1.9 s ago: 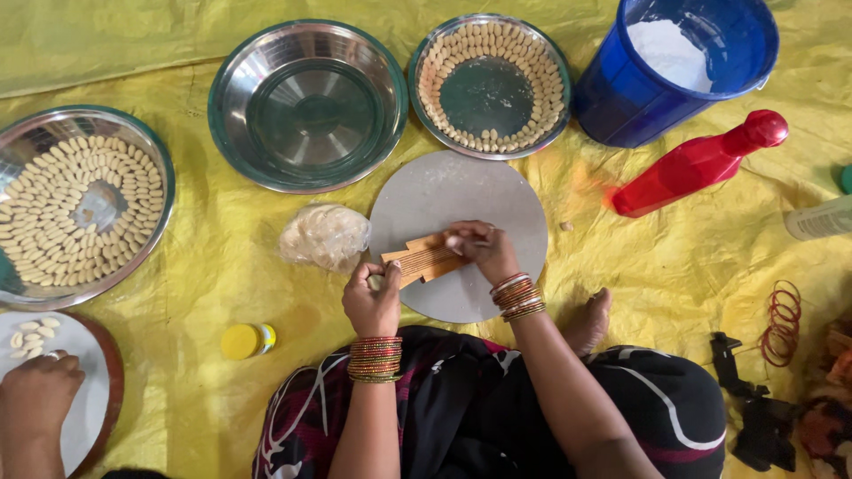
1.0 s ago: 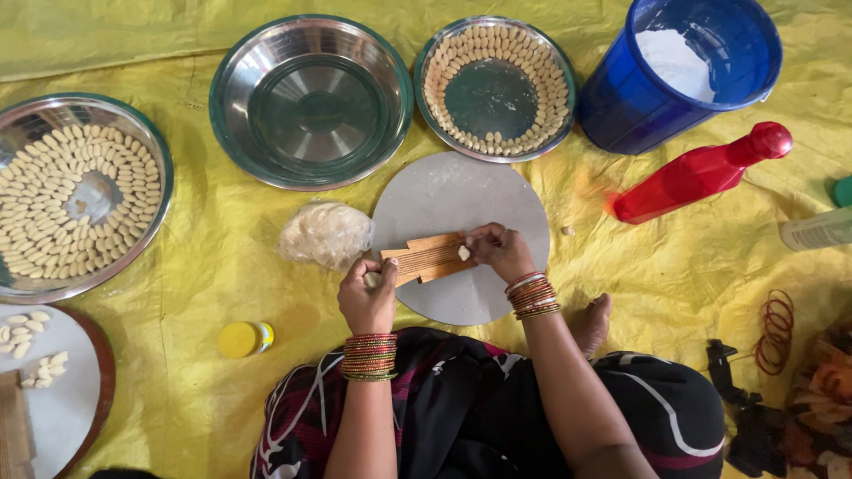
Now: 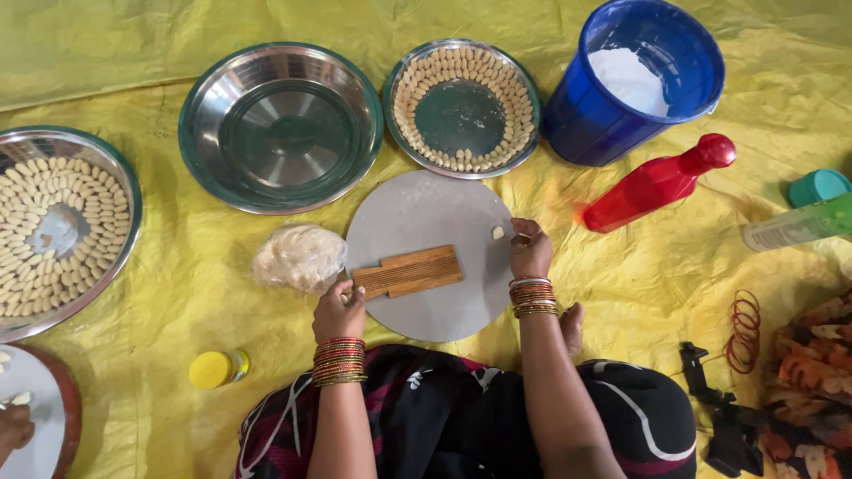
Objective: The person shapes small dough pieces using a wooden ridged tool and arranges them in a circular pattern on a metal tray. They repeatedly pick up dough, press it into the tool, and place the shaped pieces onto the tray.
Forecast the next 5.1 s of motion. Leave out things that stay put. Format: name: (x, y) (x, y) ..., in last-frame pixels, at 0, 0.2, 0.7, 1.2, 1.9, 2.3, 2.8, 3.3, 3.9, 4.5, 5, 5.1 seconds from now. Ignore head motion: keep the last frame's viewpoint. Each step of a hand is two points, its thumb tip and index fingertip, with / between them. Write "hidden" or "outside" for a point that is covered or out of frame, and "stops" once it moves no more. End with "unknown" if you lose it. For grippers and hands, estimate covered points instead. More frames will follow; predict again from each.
elongated dough lump: (346, 295) (349, 294) (398, 300) (403, 297) (421, 301) (390, 301) (355, 293) (359, 293) (356, 285) (364, 288) stops
small dough piece: hidden hidden hidden hidden (460, 240) (460, 241) (466, 240) (457, 255) (445, 254) (403, 267) (415, 263) (417, 263)
left hand: (362, 288)/(352, 285) (362, 287)/(352, 281) (381, 261)/(402, 266) (395, 262)/(406, 245) (424, 280)/(415, 247) (394, 262)/(395, 275) (367, 289)/(347, 274) (377, 281)/(348, 280) (378, 262)/(374, 279) stops
right hand: (518, 237)/(514, 221) (491, 238)/(509, 225) (433, 270)/(429, 248) (411, 285)/(399, 277) (466, 240)/(462, 233) (460, 243)/(459, 236) (477, 231)/(465, 235) (470, 236)/(454, 252) (451, 246)/(447, 246) (408, 269)/(409, 263) (418, 265)/(421, 257) (421, 266)/(424, 256)

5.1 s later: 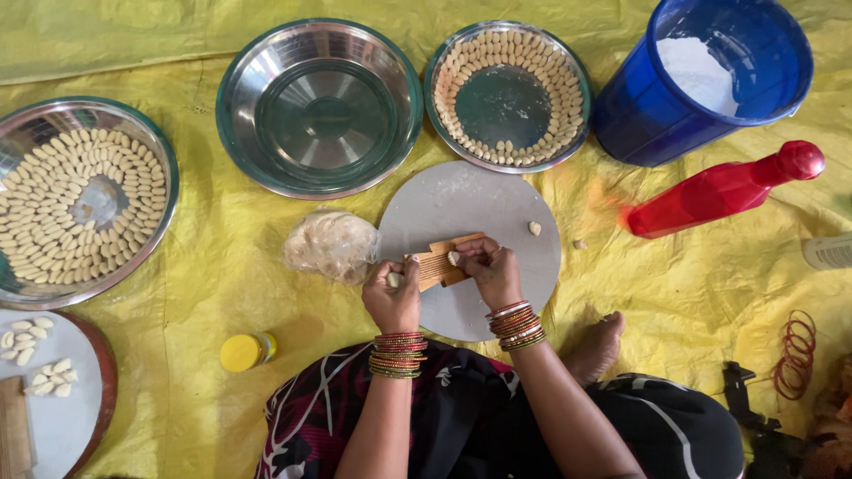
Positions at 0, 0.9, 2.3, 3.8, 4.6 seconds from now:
elongated dough lump: (394, 279) (394, 278) (430, 289) (415, 290) (401, 276)
small dough piece: (454, 258) (459, 259) (537, 237) stops
left hand: (414, 257)/(409, 273) (415, 256)/(409, 272) (441, 258)/(445, 235) (400, 248)/(422, 264) (423, 258)/(415, 263)
right hand: (455, 259)/(459, 250) (458, 258)/(461, 251) (443, 282)/(438, 268) (521, 231)/(519, 224) (522, 226)/(511, 227)

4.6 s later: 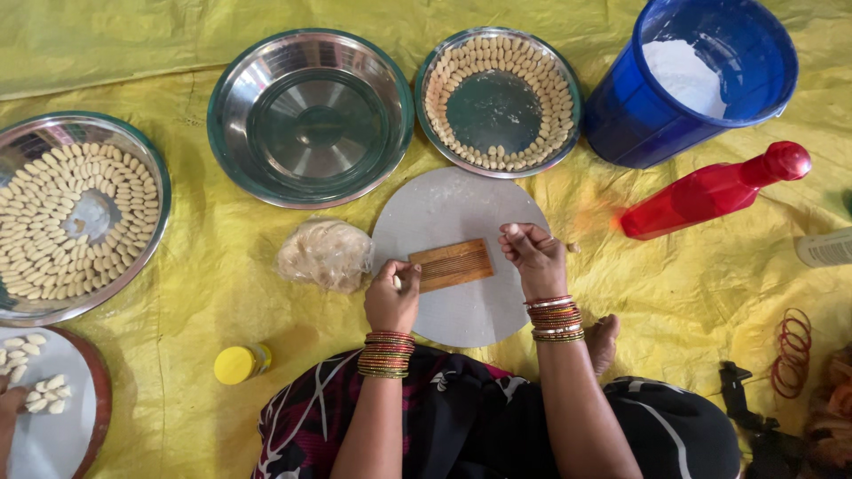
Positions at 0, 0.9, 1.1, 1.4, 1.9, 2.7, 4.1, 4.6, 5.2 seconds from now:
elongated dough lump: (397, 282) (417, 292) (417, 292) (419, 296) (407, 291) (393, 291) (379, 282) stops
small dough piece: (513, 229) (445, 272) (447, 272) (455, 273) (486, 240) (483, 243) (470, 252) (476, 250) (483, 254)
left hand: (418, 264)/(411, 269) (440, 271)/(441, 284) (443, 273)/(442, 283) (441, 275)/(442, 281) (413, 267)/(407, 253) (401, 285)/(375, 260) (407, 265)/(399, 278) (403, 267)/(394, 281) (401, 270)/(387, 284)
right hand: (515, 228)/(504, 230) (445, 279)/(441, 263) (446, 280)/(442, 263) (451, 283)/(447, 269) (488, 242)/(484, 234) (487, 244)/(481, 242) (472, 251)/(477, 248) (480, 248)/(485, 245) (488, 251)/(489, 250)

